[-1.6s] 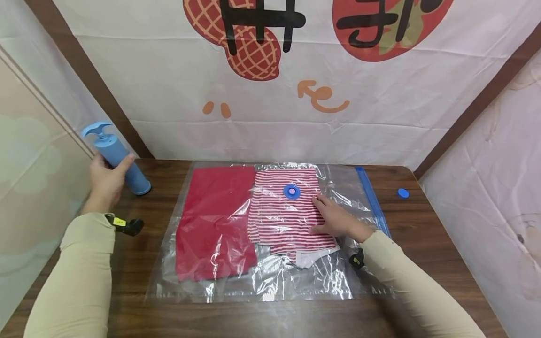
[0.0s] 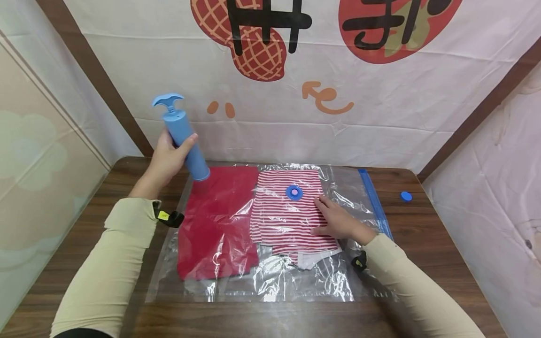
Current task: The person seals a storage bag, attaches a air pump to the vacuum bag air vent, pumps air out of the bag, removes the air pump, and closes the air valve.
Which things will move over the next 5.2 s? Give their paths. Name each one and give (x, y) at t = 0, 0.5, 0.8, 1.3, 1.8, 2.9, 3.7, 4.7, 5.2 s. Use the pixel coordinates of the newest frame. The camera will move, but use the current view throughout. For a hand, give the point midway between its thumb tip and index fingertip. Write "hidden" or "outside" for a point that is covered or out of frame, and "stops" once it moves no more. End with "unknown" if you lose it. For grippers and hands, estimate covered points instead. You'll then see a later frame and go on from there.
blue hand air pump: (186, 145) (226, 142) (251, 146) (292, 163) (301, 169) stops
left hand: (179, 129) (219, 129) (246, 133) (289, 148) (298, 157) (297, 156) (299, 159) (291, 173) (290, 173)

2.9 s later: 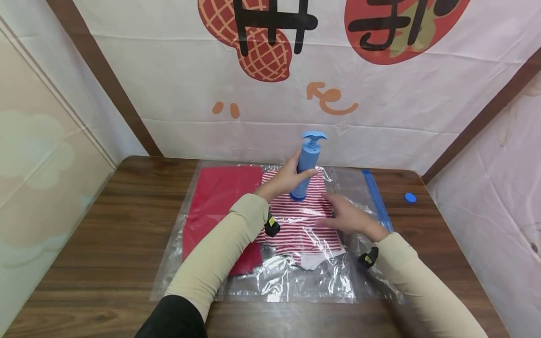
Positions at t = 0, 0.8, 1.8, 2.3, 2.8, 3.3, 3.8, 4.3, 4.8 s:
left hand: (301, 157) (304, 159) (295, 173) stops
right hand: (308, 205) (306, 144) (302, 150) (300, 152) (299, 154) (300, 154) (298, 157) (295, 158) (302, 152)

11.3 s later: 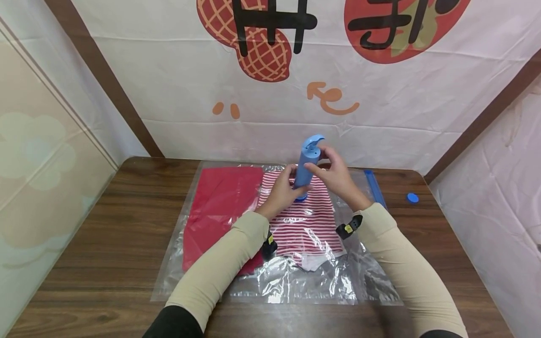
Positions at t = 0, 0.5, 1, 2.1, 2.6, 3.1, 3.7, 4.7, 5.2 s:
right hand: (298, 157) (298, 156) (298, 156) (294, 147) (294, 147) (295, 138) (301, 106) (306, 77) (302, 75)

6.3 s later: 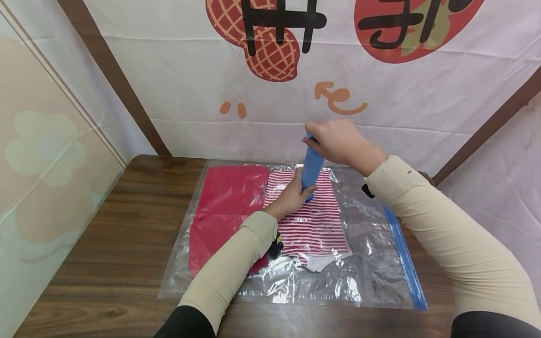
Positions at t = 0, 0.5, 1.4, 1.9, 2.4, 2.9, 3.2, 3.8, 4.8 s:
right hand: (300, 142) (298, 147) (299, 148) (303, 132) (313, 92) (315, 72) (314, 70) (306, 112) (300, 147)

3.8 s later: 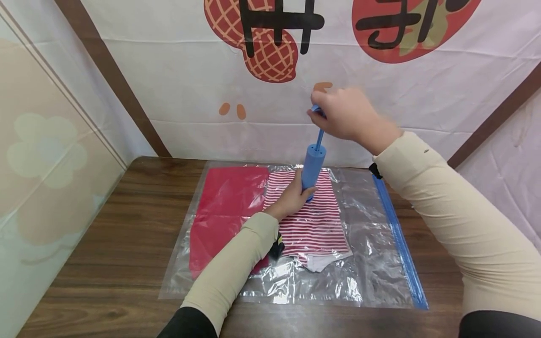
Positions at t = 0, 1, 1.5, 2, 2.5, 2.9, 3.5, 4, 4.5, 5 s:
right hand: (305, 113) (299, 147) (298, 149) (302, 138) (308, 99) (318, 73) (316, 69) (305, 108) (304, 137) (302, 146)

